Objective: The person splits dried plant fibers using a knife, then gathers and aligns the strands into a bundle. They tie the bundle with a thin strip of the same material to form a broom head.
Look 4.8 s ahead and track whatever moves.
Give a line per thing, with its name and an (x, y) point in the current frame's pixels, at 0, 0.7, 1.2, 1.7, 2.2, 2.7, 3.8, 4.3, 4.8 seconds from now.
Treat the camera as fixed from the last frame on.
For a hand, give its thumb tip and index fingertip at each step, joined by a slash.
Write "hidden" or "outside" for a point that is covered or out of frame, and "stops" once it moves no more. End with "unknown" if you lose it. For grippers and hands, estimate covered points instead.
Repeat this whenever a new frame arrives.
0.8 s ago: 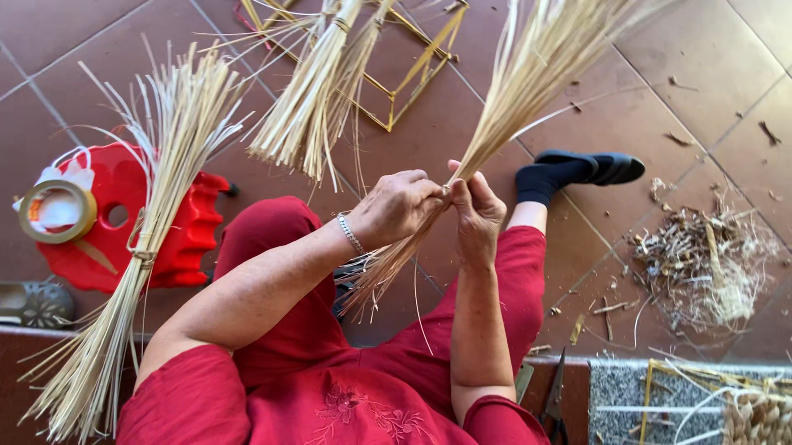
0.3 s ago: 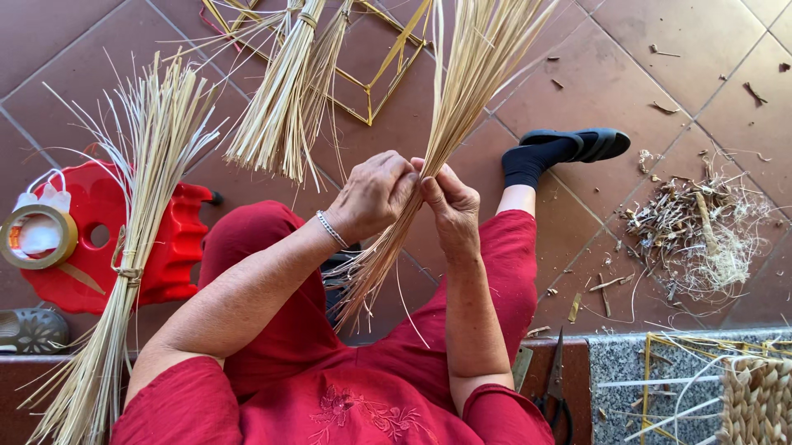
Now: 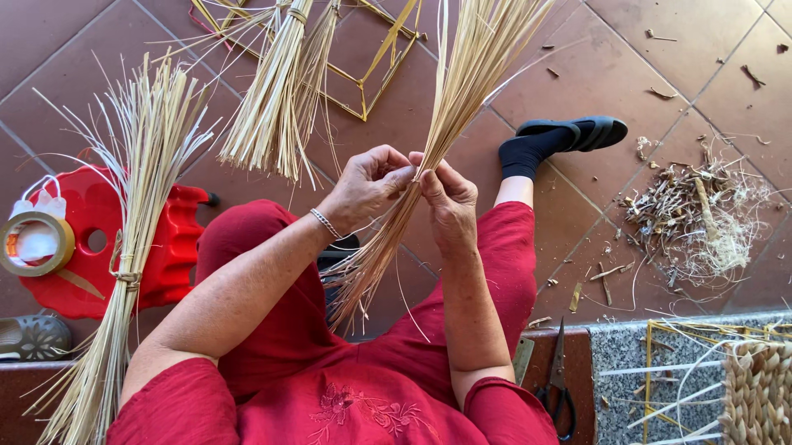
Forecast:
thin bundle of dried fibers: (422, 171) (399, 117) (774, 148) (555, 78) (448, 117) (269, 90) (467, 139) (374, 79) (248, 40)
left hand: (410, 171)/(413, 174) (419, 156)/(425, 148) (363, 122)/(360, 94) (372, 142)/(374, 120) (401, 141)/(399, 116) (385, 92)/(405, 103) (432, 152)/(430, 128) (433, 156)/(420, 134) (413, 120)/(388, 77)
right hand: (426, 174)/(420, 157) (393, 237)/(407, 199) (637, 169)/(698, 173) (505, 166)/(536, 147) (453, 178)/(453, 172) (383, 217)/(386, 201) (455, 221)/(468, 200) (412, 185)/(430, 159) (394, 174)/(407, 146)

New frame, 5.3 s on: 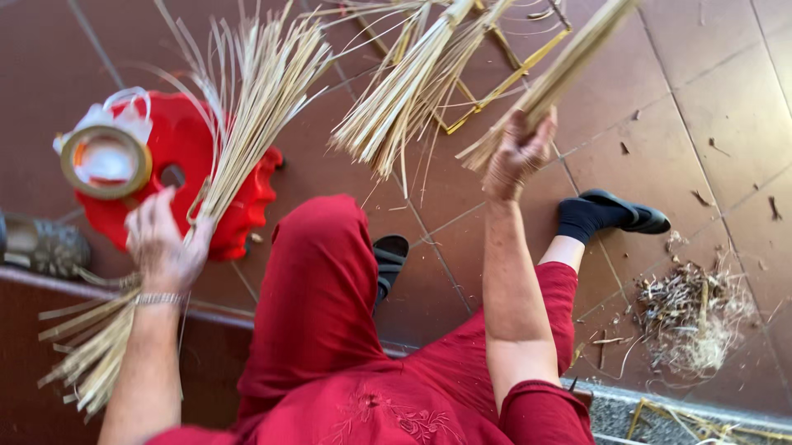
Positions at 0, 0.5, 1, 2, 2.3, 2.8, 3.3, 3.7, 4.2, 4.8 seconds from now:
thin bundle of dried fibers: (584, 44) (522, 20) (465, 148) stops
thick bundle of dried fibers: (202, 225) (205, 217) (201, 211) (387, 246) (413, 242) (438, 248) (440, 248) (438, 246) (431, 248) (439, 248)
left hand: (212, 218)/(174, 187) (210, 240)/(184, 227) (205, 227)/(192, 213) (368, 249)/(366, 231) (389, 229)/(391, 216) (405, 216)/(404, 197) (418, 214)/(419, 189) (393, 215)/(378, 221) (386, 231)/(388, 231) (392, 233)/(380, 167)
right hand: (517, 109)/(545, 97) (440, 120)/(457, 102) (461, 124)/(480, 115) (401, 222)/(392, 214) (422, 224)/(413, 214) (437, 227)/(435, 213) (434, 224)/(435, 213) (434, 222)/(438, 207) (430, 224)/(434, 205) (437, 223)/(439, 208)

